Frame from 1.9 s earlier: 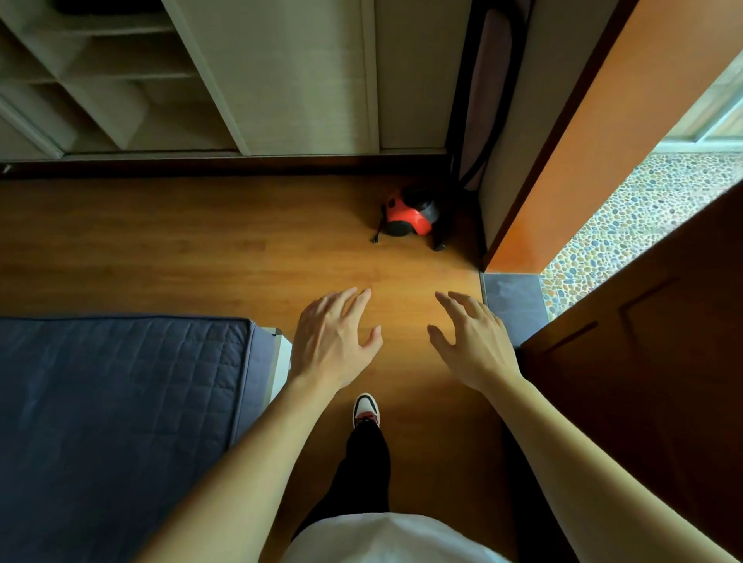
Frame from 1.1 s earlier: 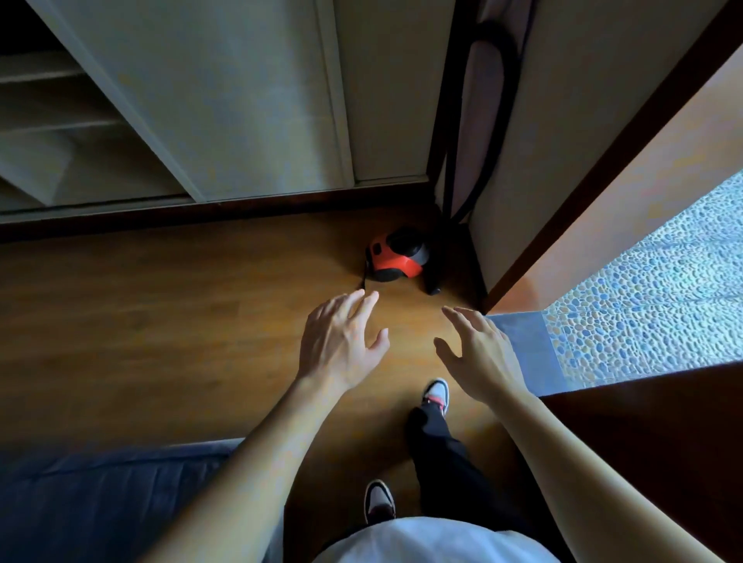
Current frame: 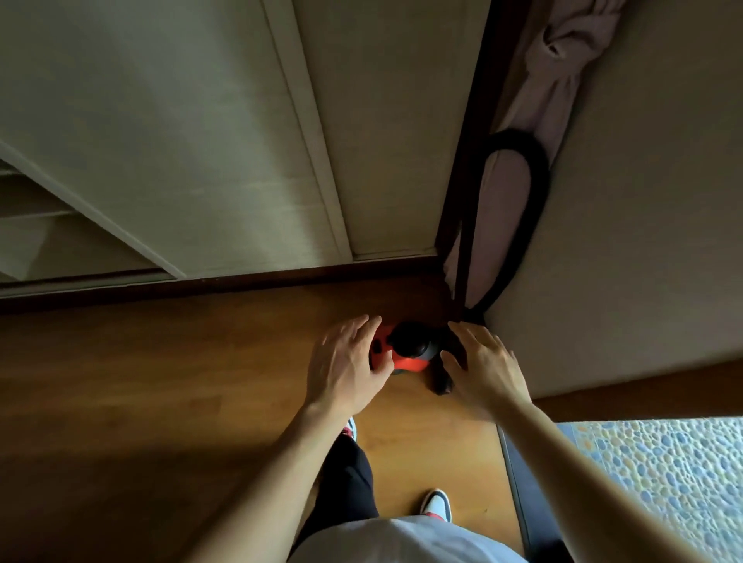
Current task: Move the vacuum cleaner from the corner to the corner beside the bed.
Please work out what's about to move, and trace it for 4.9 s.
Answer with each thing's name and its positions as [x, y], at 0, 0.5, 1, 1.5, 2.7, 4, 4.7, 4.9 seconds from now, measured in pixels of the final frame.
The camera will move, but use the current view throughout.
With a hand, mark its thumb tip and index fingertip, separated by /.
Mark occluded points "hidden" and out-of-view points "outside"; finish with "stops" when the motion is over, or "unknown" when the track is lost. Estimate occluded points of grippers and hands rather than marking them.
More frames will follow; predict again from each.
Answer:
red and black canister vacuum cleaner: [404, 347] [404, 347] [404, 347] [404, 347] [400, 351] [335, 309] [239, 365] [169, 401]
black vacuum wand with hose and floor nozzle: [467, 250] [467, 250] [467, 250] [467, 250] [457, 296] [386, 157] [153, 197] [14, 245]
black power cord with plug: [362, 380] [362, 380] [362, 380] [362, 380] [362, 380] hidden hidden [238, 466]
left hand: [388, 349]/[374, 318] [383, 279]/[384, 261] [408, 304]/[408, 289] [422, 335]/[421, 325] [418, 339]/[415, 341] [347, 257]/[334, 266] [191, 320]/[189, 323] [87, 366]/[80, 379]
right hand: [444, 353]/[453, 320] [431, 289]/[449, 269] [454, 302]/[466, 297] [451, 322]/[468, 310] [446, 305]/[449, 310] [377, 215]/[384, 211] [195, 269]/[204, 259] [87, 314]/[92, 299]

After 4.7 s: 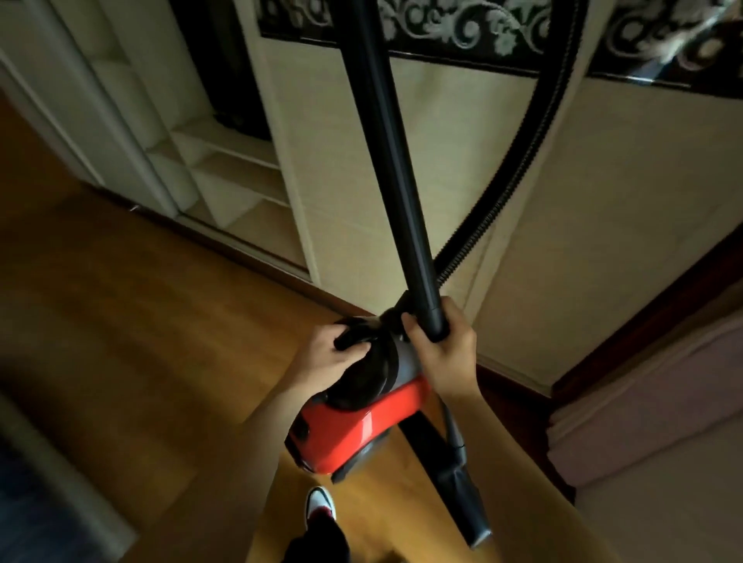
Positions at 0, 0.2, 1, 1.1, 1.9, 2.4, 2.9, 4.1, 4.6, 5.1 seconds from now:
red and black canister vacuum cleaner: [358, 398] [274, 390] outside outside outside outside outside outside outside outside
black vacuum wand with hose and floor nozzle: [416, 255] [339, 245] [66, 215] [45, 214] outside outside outside outside outside outside
black power cord with plug: hidden [286, 482] hidden hidden [10, 288] outside outside hidden outside outside
left hand: [365, 347]/[366, 349] [286, 338]/[281, 345] [12, 280]/[11, 292] outside outside outside outside outside outside outside
right hand: [406, 318]/[416, 314] [319, 306]/[327, 298] [28, 240]/[20, 228] [1, 232]/outside outside outside outside outside outside outside

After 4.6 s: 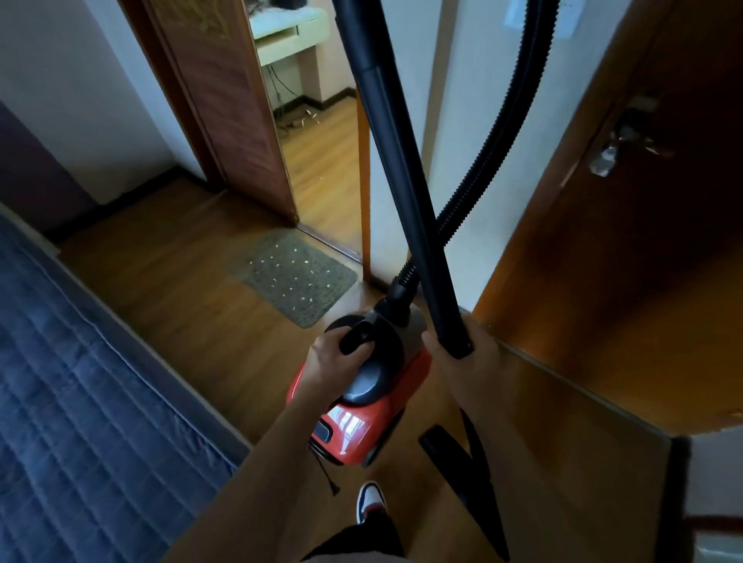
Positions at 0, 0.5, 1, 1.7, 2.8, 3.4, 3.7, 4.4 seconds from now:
red and black canister vacuum cleaner: [362, 385] [311, 288] [281, 204] [195, 185] [41, 149] [19, 103] [11, 93] outside
black vacuum wand with hose and floor nozzle: [434, 276] [363, 179] [299, 114] [178, 102] [35, 77] [9, 44] [7, 41] outside
black power cord with plug: [326, 474] [299, 365] [281, 294] hidden [82, 231] hidden hidden hidden
left hand: [368, 346]/[364, 349] [311, 254]/[310, 258] [268, 182]/[268, 184] [166, 163]/[165, 170] [20, 135]/[20, 137] [3, 97]/outside outside outside
right hand: [427, 331]/[440, 326] [360, 225]/[371, 225] [305, 151]/[314, 146] [200, 134]/[209, 130] [51, 103]/[58, 103] [29, 69]/[32, 65] [25, 64]/[28, 61] outside

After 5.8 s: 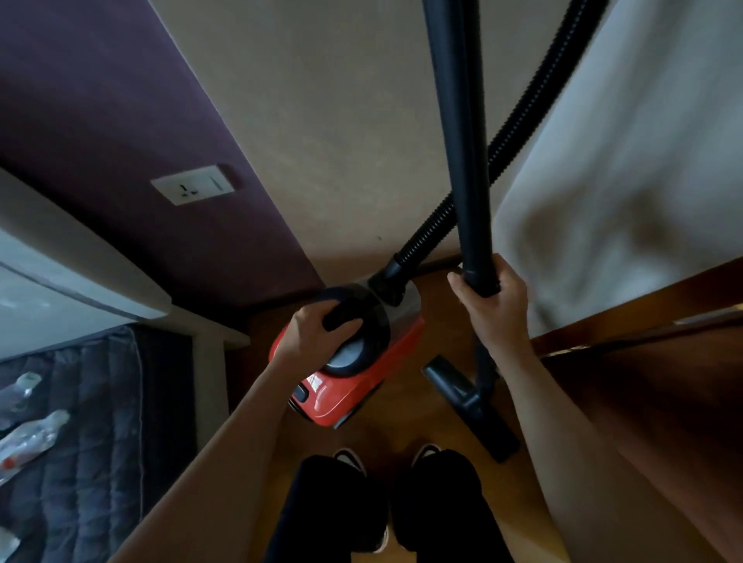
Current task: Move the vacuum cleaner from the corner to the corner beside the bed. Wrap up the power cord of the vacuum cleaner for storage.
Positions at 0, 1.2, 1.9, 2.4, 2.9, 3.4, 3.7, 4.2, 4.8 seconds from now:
red and black canister vacuum cleaner: [348, 353] [381, 336] [384, 334] [384, 335] [387, 331] stops
black vacuum wand with hose and floor nozzle: [475, 232] [456, 269] [461, 274] [465, 269] [462, 270] [458, 270] [457, 274] [446, 278] [446, 278]
left hand: [356, 323]/[349, 326] [395, 322]/[392, 324] [402, 319]/[399, 308] [403, 319]/[402, 309] [404, 316]/[402, 307] [404, 316]/[404, 307] [403, 317]/[400, 306] [369, 337]/[363, 325] [335, 348]/[335, 344]
right hand: [451, 275]/[464, 275] [445, 270]/[450, 271] [448, 277]/[457, 271] [454, 274]/[463, 265] [450, 272]/[456, 275] [448, 272]/[451, 275] [444, 278]/[455, 273] [403, 307]/[411, 296] [366, 352]/[363, 339]

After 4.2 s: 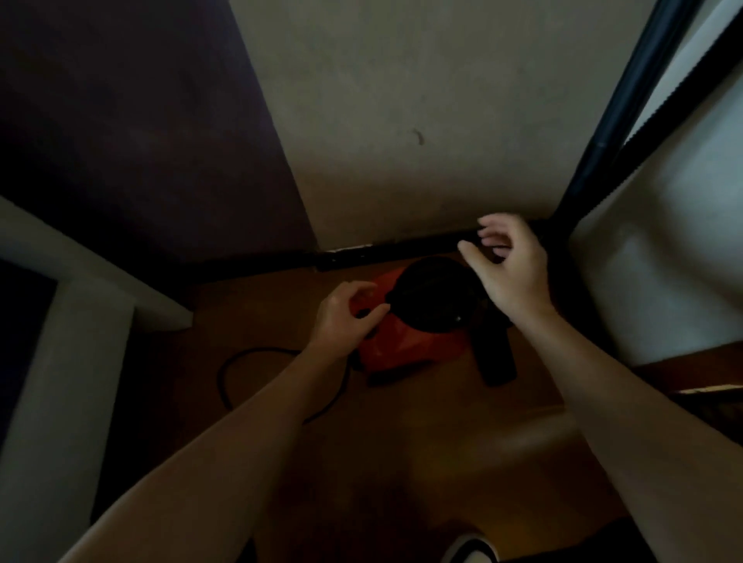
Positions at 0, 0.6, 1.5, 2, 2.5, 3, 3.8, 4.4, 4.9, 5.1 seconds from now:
black power cord with plug: [255, 366] [255, 366] [255, 366] [276, 385] [275, 391] [279, 389] [268, 390] stops
left hand: [386, 308]/[376, 288] [318, 327]/[320, 320] [354, 321]/[348, 326] [346, 341]/[340, 327] [351, 381]/[342, 363] [342, 370]/[338, 360] [352, 357]/[350, 352] [328, 348]/[319, 333] [353, 336]/[345, 333] [355, 335]/[350, 338]
right hand: [464, 246]/[481, 227] [380, 329]/[376, 302] [378, 321]/[379, 299] [377, 319]/[380, 300] [381, 323]/[383, 301] [378, 320]/[381, 300] stops

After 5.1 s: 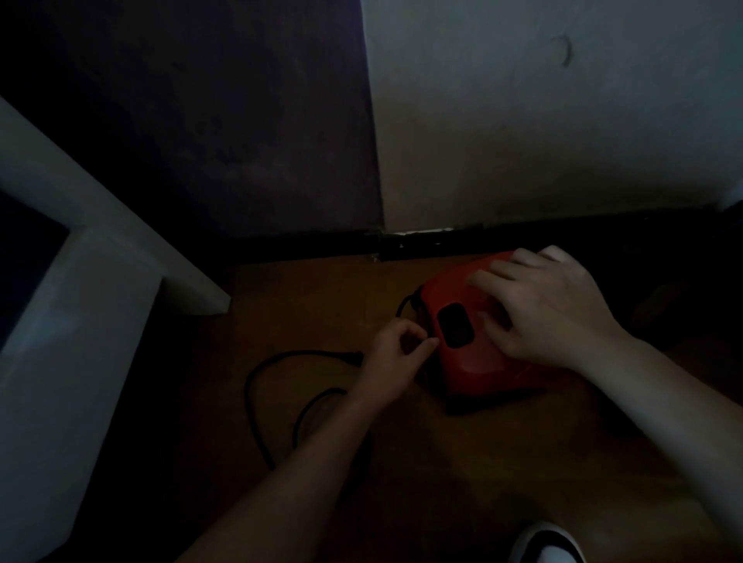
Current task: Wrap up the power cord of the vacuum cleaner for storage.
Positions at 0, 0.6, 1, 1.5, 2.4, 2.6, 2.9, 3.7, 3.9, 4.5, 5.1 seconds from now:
black power cord with plug: [311, 403] [311, 403] [312, 402] [317, 402] [309, 403] [310, 406] [304, 410] [323, 427] [325, 427] [300, 421] [307, 408]
left hand: [437, 338]/[429, 342] [382, 357]/[376, 356] [393, 366]/[402, 341] [392, 344]/[400, 330] [431, 361]/[421, 376] [430, 372]/[424, 388] [399, 368]/[401, 382] [432, 342]/[419, 343] [425, 351]/[410, 360] [429, 406]/[430, 415] [397, 338]/[403, 321]

